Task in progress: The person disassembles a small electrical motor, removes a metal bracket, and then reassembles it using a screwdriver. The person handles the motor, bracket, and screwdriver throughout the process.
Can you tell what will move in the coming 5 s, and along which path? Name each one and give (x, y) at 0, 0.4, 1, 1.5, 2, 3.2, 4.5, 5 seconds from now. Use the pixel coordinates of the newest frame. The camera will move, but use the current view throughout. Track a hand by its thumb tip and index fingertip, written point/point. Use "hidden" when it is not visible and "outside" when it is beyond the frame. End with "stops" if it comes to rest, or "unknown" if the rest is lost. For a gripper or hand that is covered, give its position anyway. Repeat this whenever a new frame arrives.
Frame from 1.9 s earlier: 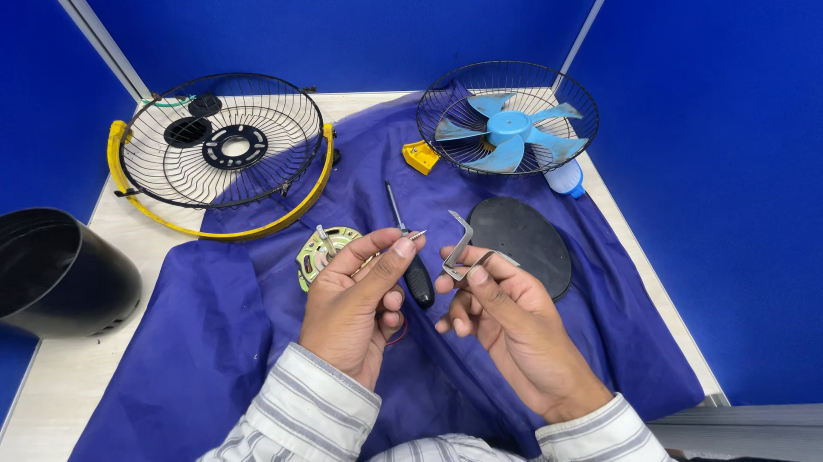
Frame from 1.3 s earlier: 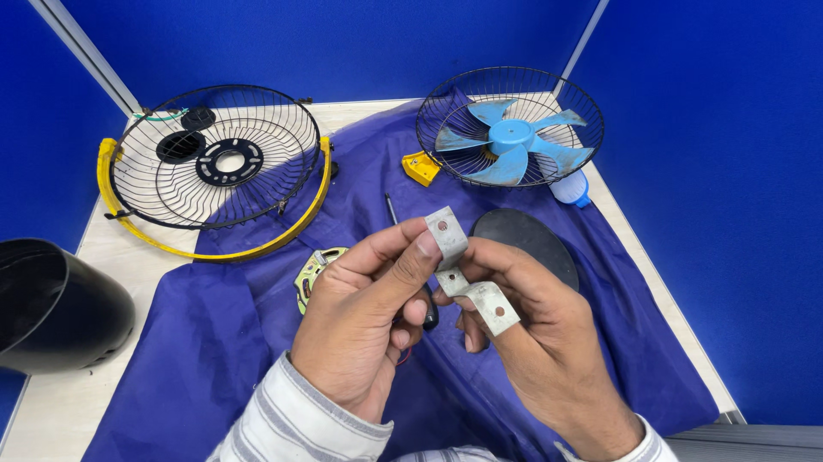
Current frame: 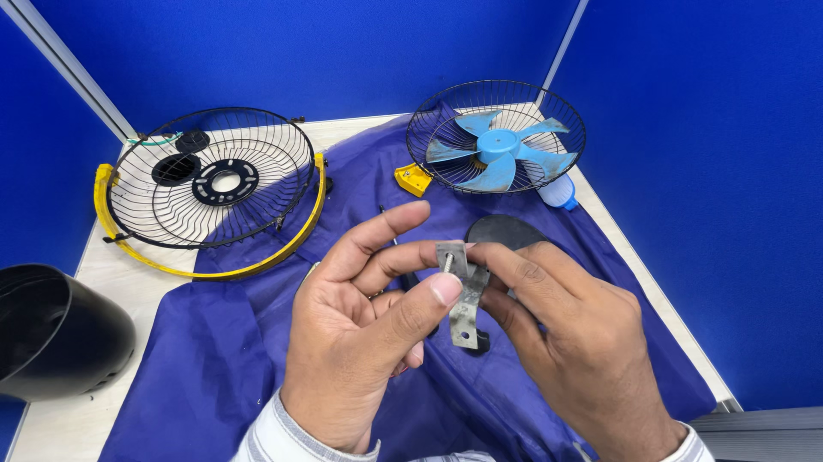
bent metal bracket: (467, 290) (380, 309) (301, 290) (261, 278) (254, 290) (394, 319) (418, 317) (431, 322)
round black base plate: (514, 257) (514, 257) (543, 245) (589, 262) stops
small black knob: (478, 343) (478, 343) (478, 343) (478, 343) (481, 331) hidden (479, 273) (479, 273)
long silver screw: (447, 263) (378, 258) (294, 251) (237, 247) (230, 262) hidden hidden hidden
left hand: (438, 293)/(418, 221) (357, 279)/(355, 243) (263, 255)/(279, 234) (211, 242)/(237, 236) (202, 263)/(226, 253) (387, 288)/(382, 272) (411, 307)/(403, 280) (408, 316)/(410, 283)
right hand: (478, 300)/(478, 246) (470, 328)/(463, 280) (529, 282)/(599, 225) (564, 293)/(639, 256) (480, 350)/(475, 324) (458, 306)/(455, 280) (428, 319)/(414, 294) (443, 313)/(431, 294)

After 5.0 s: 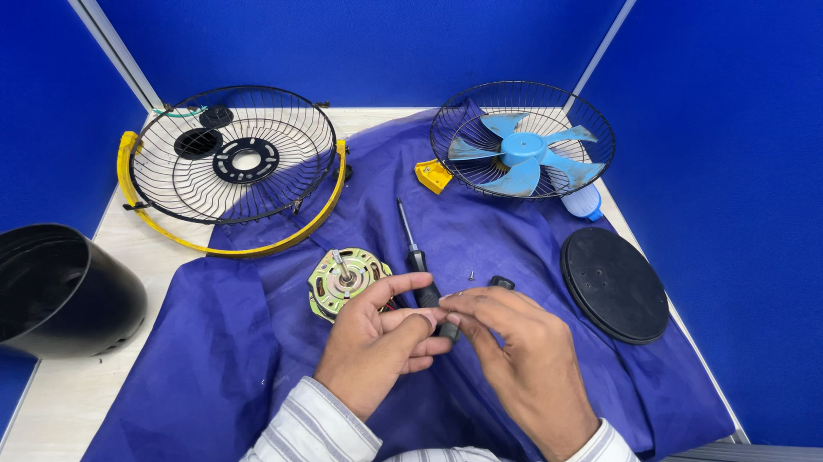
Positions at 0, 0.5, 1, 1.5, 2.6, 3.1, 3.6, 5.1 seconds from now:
bent metal bracket: (447, 329) (502, 322) (502, 338) (485, 341) (494, 340) (449, 342) (417, 320) (411, 311)
brass electric motor with wires: (347, 284) (347, 284) (359, 281) (332, 302) (384, 291) (364, 306) (387, 318) (381, 315)
long silver screw: hidden hidden hidden (475, 283) (497, 277) hidden hidden hidden
left hand: (424, 319)/(428, 284) (363, 289)/(310, 232) (377, 316)/(331, 244) (266, 297)/(321, 277) (321, 272)/(370, 259) (301, 281)/(365, 275) (336, 294)/(389, 293) (340, 295)/(397, 296)
right hand: (463, 321)/(452, 300) (504, 293)/(495, 284) (513, 300)/(501, 292) (498, 294)/(483, 287) (525, 287)/(510, 277) (464, 291)/(450, 290) (434, 280)/(423, 287) (420, 279)/(426, 285)

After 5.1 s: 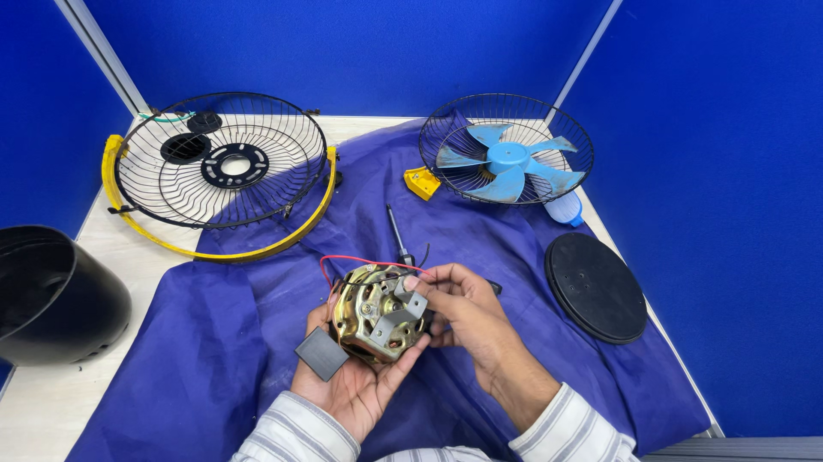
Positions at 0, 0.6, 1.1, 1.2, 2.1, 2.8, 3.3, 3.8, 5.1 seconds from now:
bent metal bracket: (404, 313) (420, 316) (410, 316) (403, 305) (333, 269) (349, 265) (359, 264) (367, 271) (374, 275)
brass electric motor with wires: (379, 312) (384, 314) (381, 313) (381, 313) (341, 286) (356, 283) (360, 279) (363, 280) (366, 283)
short silver screw: (463, 277) (463, 277) (463, 277) (463, 277) (463, 277) (451, 271) (415, 294) (363, 327) (365, 331)
left hand: (334, 297)/(389, 298) (332, 300)/(385, 300) (335, 298)/(391, 300) (335, 297)/(391, 301) (294, 280)/(363, 272) (297, 276)/(377, 274) (309, 280)/(368, 272) (309, 280)/(373, 275) (309, 280)/(376, 277)
right hand: (412, 281)/(418, 287) (427, 280)/(424, 267) (418, 294)/(423, 283) (421, 299)/(425, 286) (519, 294)/(521, 284) (448, 267)/(447, 261) (385, 341)/(376, 332) (397, 348)/(385, 339) (398, 349)/(381, 342)

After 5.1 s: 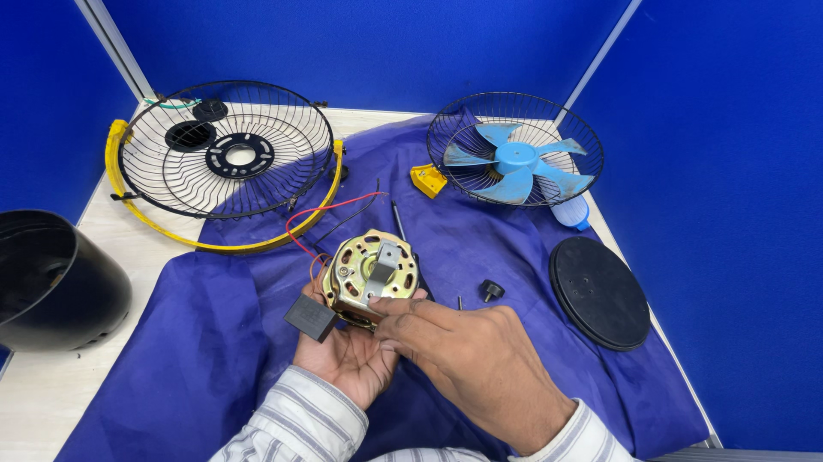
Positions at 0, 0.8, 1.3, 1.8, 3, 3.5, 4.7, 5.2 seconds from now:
bent metal bracket: (383, 271) (391, 270) (393, 271) (399, 272) (400, 263) (396, 265) (361, 251) (366, 254)
brass electric motor with wires: (373, 278) (373, 283) (372, 284) (376, 284) (374, 278) (370, 276) (357, 268) (358, 271)
short silver screw: (375, 327) (378, 301) (375, 300) hidden (386, 295) hidden (352, 275) (358, 278)
left hand: (316, 274)/(383, 273) (320, 281)/(368, 277) (328, 279)/(373, 279) (332, 278)/(372, 283) (327, 270)/(368, 272) (326, 271)/(372, 271) (312, 261)/(369, 255) (310, 265)/(371, 258)
right hand: (407, 347)/(390, 339) (389, 307)/(385, 290) (384, 307)/(383, 289) (375, 312)/(396, 299) (379, 315)/(402, 297) (398, 315)/(397, 297) unknown

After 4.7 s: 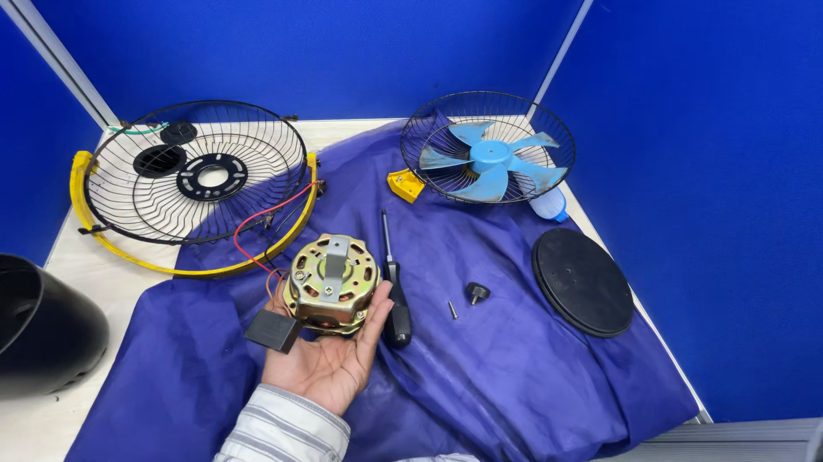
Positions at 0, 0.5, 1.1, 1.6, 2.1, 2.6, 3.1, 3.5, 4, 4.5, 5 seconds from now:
bent metal bracket: (334, 266) (341, 268) (338, 267) (341, 246) (326, 221) stops
brass electric motor with wires: (332, 282) (334, 285) (330, 283) (329, 263) (321, 239) stops
black-handled screwdriver: (392, 282) (392, 282) (392, 282) (385, 278) (414, 255) (481, 120) (411, 133) (406, 134) (390, 135) (372, 133) (373, 141)
short silver screw: (328, 290) (334, 293) (332, 292) (334, 269) (321, 243) stops
left hand: (285, 280)/(344, 268) (284, 285)/(346, 272) (282, 283)/(346, 271) (279, 259)/(339, 246) (275, 237)/(322, 223) (273, 240)/(334, 230) stops

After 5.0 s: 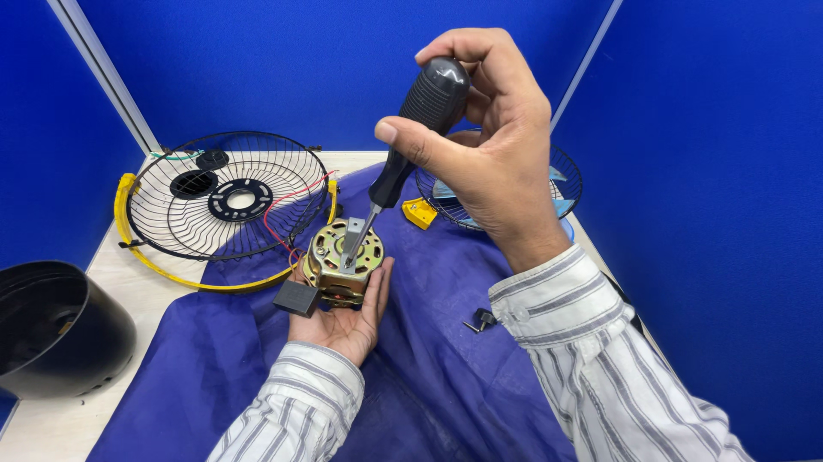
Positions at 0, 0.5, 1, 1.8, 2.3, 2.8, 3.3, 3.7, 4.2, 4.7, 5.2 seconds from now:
right hand: (388, 126)/(426, 52) (453, 106)/(431, 27) (421, 101)/(439, 46) (434, 92)/(422, 42) (427, 82)/(412, 29) (405, 92)/(412, 43) (418, 73)/(401, 25) (402, 83)/(418, 44) (425, 89)/(415, 22) (433, 96)/(415, 16) (400, 102)/(407, 28)

